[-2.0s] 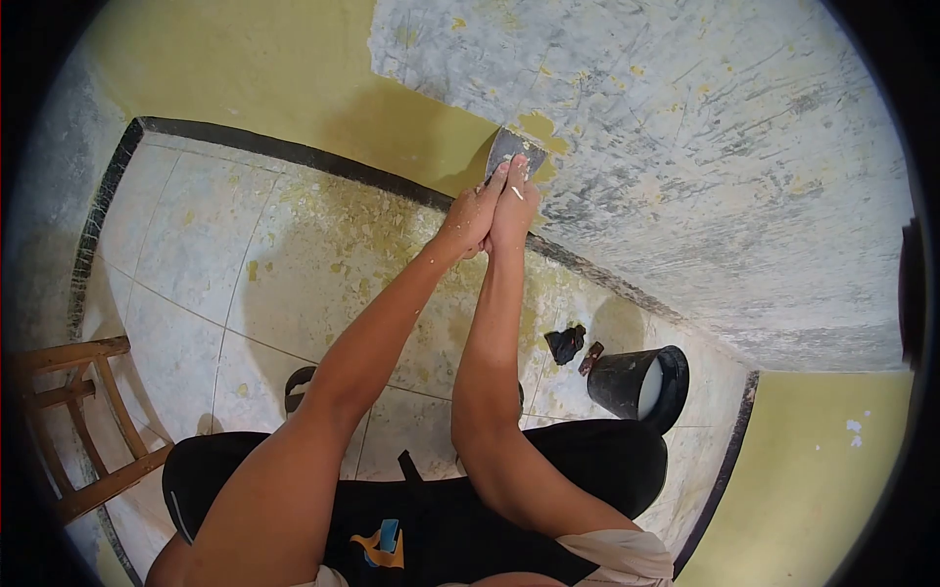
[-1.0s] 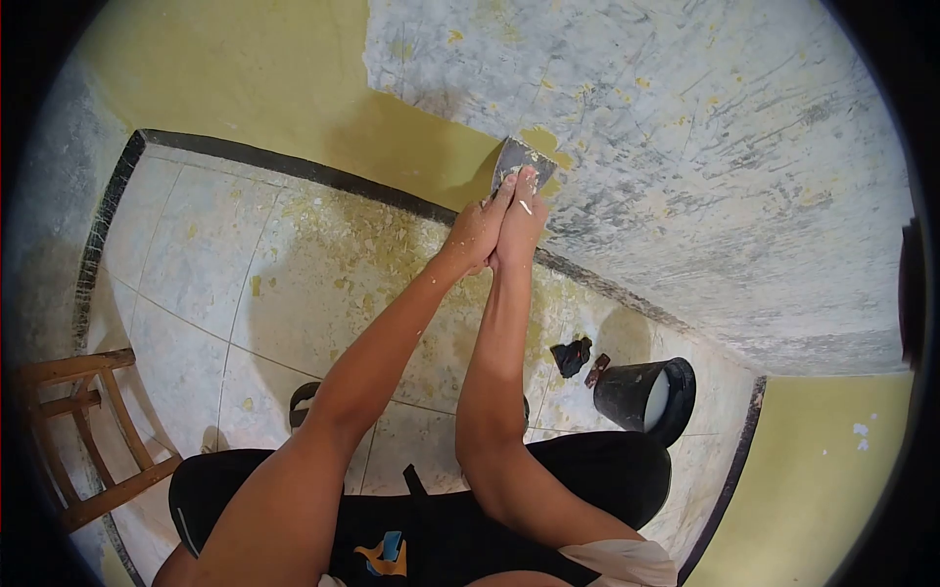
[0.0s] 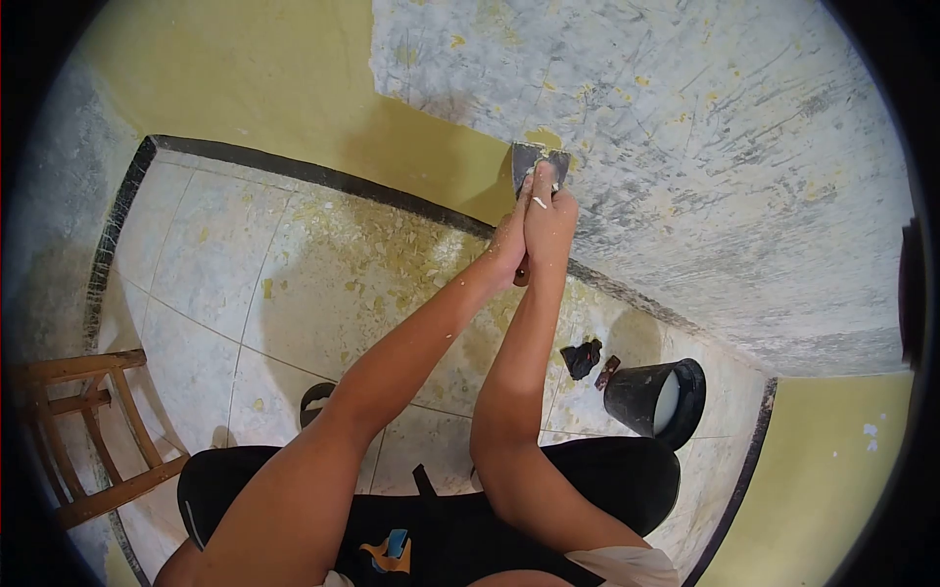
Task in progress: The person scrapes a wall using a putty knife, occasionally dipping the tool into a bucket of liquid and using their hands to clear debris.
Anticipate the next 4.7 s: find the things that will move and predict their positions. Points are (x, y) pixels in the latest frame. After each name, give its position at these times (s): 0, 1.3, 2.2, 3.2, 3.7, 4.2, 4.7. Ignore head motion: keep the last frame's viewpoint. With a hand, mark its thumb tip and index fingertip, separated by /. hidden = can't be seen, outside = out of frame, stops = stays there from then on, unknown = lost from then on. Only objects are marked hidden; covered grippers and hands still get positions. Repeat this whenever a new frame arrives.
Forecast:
metal putty knife with wooden handle: (536, 182) (512, 168) (502, 153) (496, 128) (517, 146) (500, 129) (507, 142)
left hand: (528, 177)/(559, 209) (503, 167)/(486, 202) (505, 159)/(460, 179) (507, 137)/(441, 135) (514, 154)/(459, 149) (498, 133)/(426, 134) (507, 148)/(447, 148)
right hand: (544, 165)/(536, 212) (526, 158)/(496, 181) (531, 154)/(494, 161) (529, 141)/(475, 129) (539, 155)/(503, 155) (508, 141)/(473, 115) (510, 150)/(476, 134)

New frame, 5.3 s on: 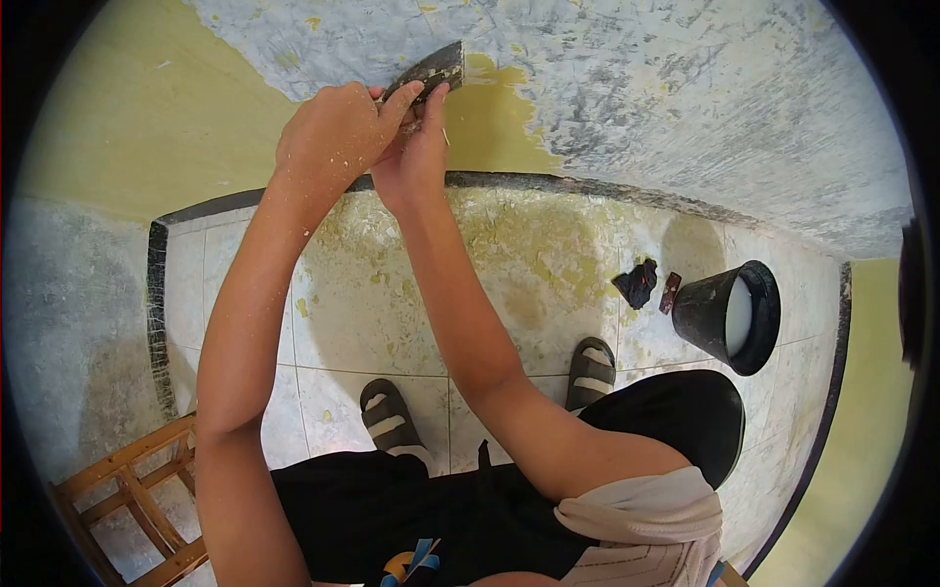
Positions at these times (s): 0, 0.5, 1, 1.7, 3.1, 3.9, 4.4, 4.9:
metal putty knife with wooden handle: (411, 87) (414, 93) (422, 90) (409, 93) (436, 96) (413, 89) (418, 88) (447, 84)
left hand: (368, 112)/(382, 87) (415, 97)/(371, 125) (419, 93)/(369, 121) (413, 99)/(364, 136) (427, 110)/(403, 105) (372, 117)/(402, 91) (430, 89)/(372, 124) (450, 103)/(401, 107)
right hand: (445, 89)/(401, 92) (455, 92)/(407, 93) (454, 88)/(410, 88) (444, 93)/(397, 94) (470, 96)/(421, 91) (451, 88)/(408, 97) (456, 88)/(415, 93) (480, 84)/(440, 87)

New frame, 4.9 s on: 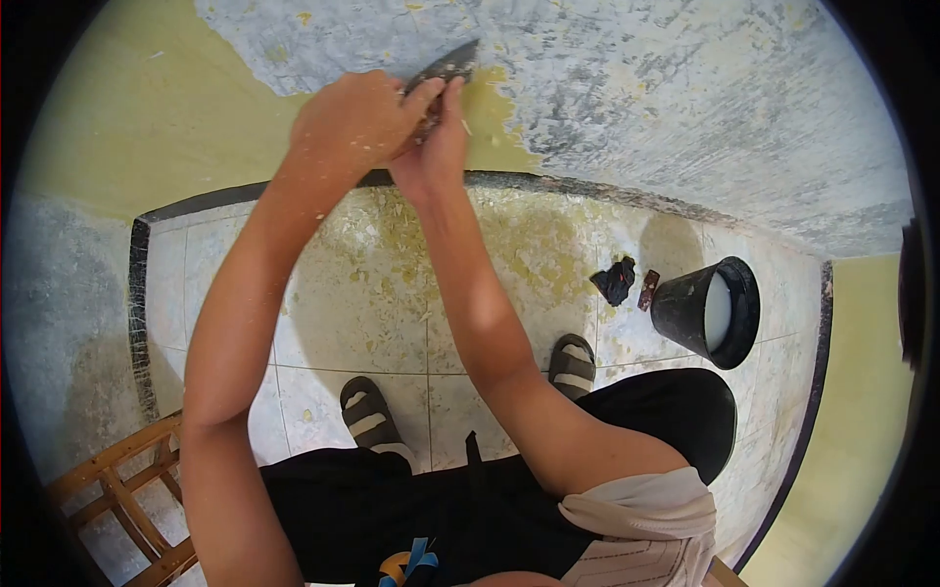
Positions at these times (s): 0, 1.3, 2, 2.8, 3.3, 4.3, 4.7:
metal putty knife with wooden handle: (430, 81) (403, 85) (416, 87) (448, 84) (449, 86) (502, 138) (490, 135)
left hand: (433, 98)/(384, 102) (410, 91)/(355, 116) (426, 92)/(374, 117) (453, 91)/(398, 107) (457, 94)/(401, 103) (477, 125)/(461, 140) (493, 91)/(497, 117)
right hand: (462, 81)/(424, 83) (440, 81)/(401, 86) (457, 84)/(414, 85) (479, 84)/(433, 84) (480, 84)/(437, 89) (499, 139)/(486, 144) (492, 157)/(473, 172)

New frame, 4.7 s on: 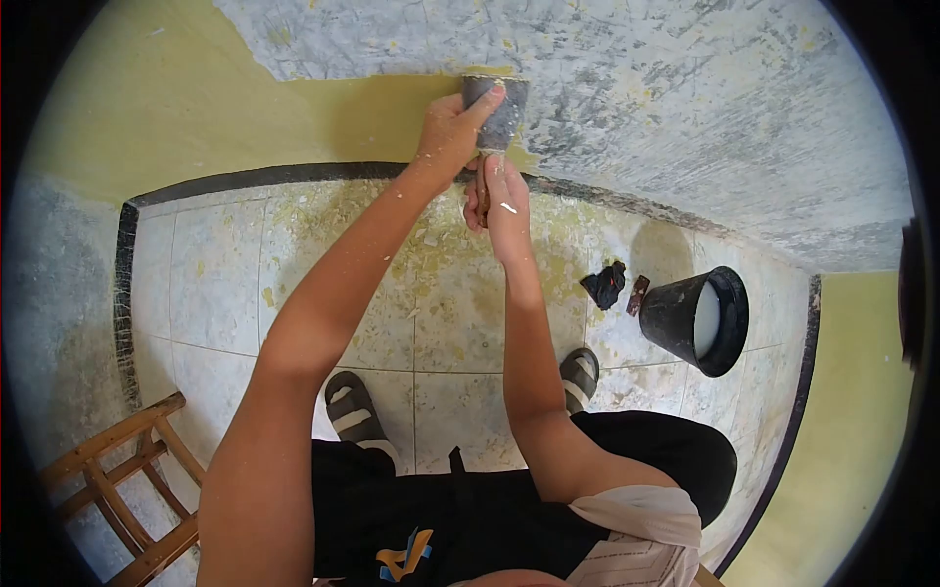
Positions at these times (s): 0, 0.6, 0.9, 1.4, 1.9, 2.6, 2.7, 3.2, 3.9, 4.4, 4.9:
left hand: (498, 88)/(500, 114) (500, 89)/(504, 129) (492, 90)/(505, 123) (492, 95)/(501, 123) (488, 98)/(497, 130) (493, 92)/(502, 127) (492, 88)/(509, 121) (494, 85)/(510, 118) (489, 76)/(499, 114) (495, 66)/(495, 111) (479, 86)/(488, 125)
right hand: (493, 155)/(472, 169) (505, 150)/(483, 176) (502, 153)/(480, 183) (501, 153)/(479, 184) (499, 157)/(480, 186) (499, 154)/(481, 184) (502, 152)/(486, 183) (503, 148)/(487, 182) (491, 141)/(473, 164) (492, 139)/(463, 168) (477, 151)/(455, 175)

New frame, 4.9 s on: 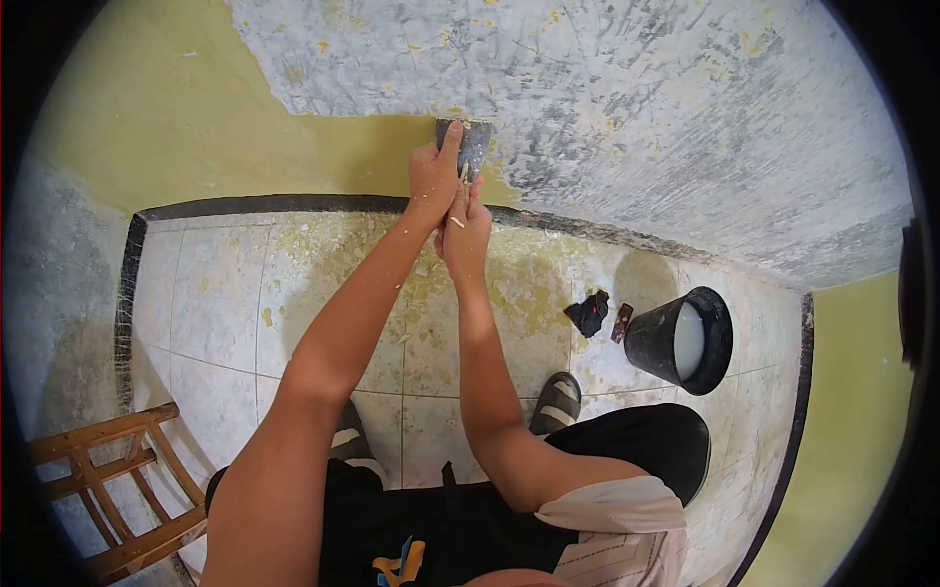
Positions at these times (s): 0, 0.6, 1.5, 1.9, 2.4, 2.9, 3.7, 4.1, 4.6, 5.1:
metal putty knife with wooden handle: (463, 164) (460, 160) (427, 156) (430, 113) (428, 112) (364, 84) (302, 106) (352, 147) (431, 204) (478, 206)
left hand: (460, 125)/(469, 160) (455, 121)/(462, 155) (415, 111)/(434, 145) (425, 69)/(431, 108) (423, 59)/(440, 99) (344, 31)/(376, 63) (283, 66)/(315, 85) (335, 109)/(362, 136) (426, 178)/(422, 200) (466, 186)/(462, 195)
right hand: (459, 183)/(440, 204) (458, 179)/(441, 194) (423, 178)/(406, 197) (430, 137)/(413, 169) (431, 130)/(411, 169) (358, 102)/(355, 142) (295, 129)/(305, 135) (348, 166)/(344, 186) (429, 218)/(416, 235) (463, 221)/(449, 224)

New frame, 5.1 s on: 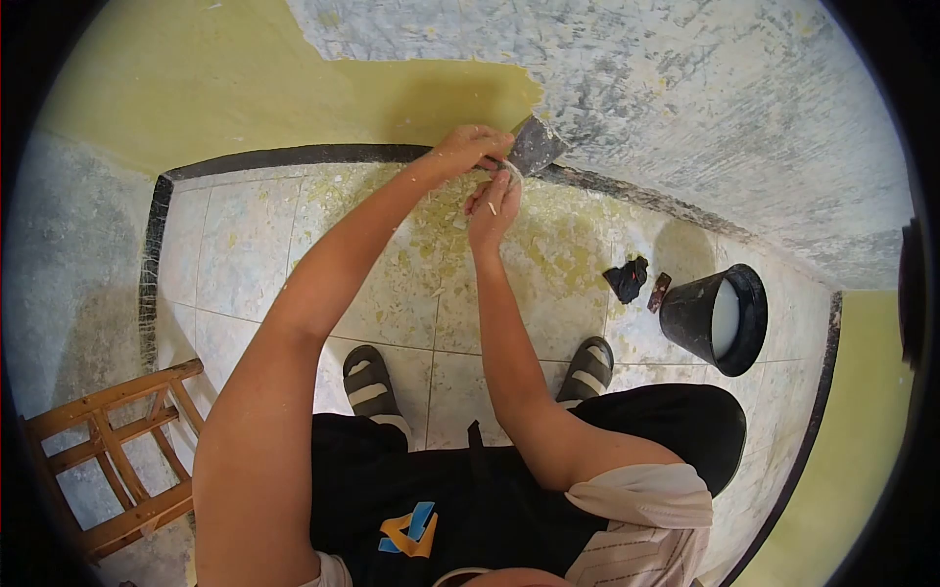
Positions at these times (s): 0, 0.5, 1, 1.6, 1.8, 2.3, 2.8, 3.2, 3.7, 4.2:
metal putty knife with wooden handle: (523, 157) (510, 151) (480, 142) (380, 135) (322, 138) (364, 168) (482, 154) (498, 153) (504, 150) (511, 151)
left hand: (512, 136)/(505, 146) (412, 142)/(402, 161) (316, 189)/(304, 201) (307, 198)/(295, 210) (297, 208)/(290, 215) (302, 164)/(306, 174) (483, 127)/(484, 146) (503, 126)/(503, 145) (509, 119)/(514, 141) (514, 121)/(522, 135)
right hand: (507, 171)/(492, 175) (482, 156)/(472, 162) (455, 138)/(443, 145) (350, 141)/(351, 147) (300, 150)/(306, 155) (357, 186)/(348, 205) (480, 169)/(465, 185) (494, 165)/(481, 180) (500, 162)/(489, 182) (508, 165)/(501, 188)

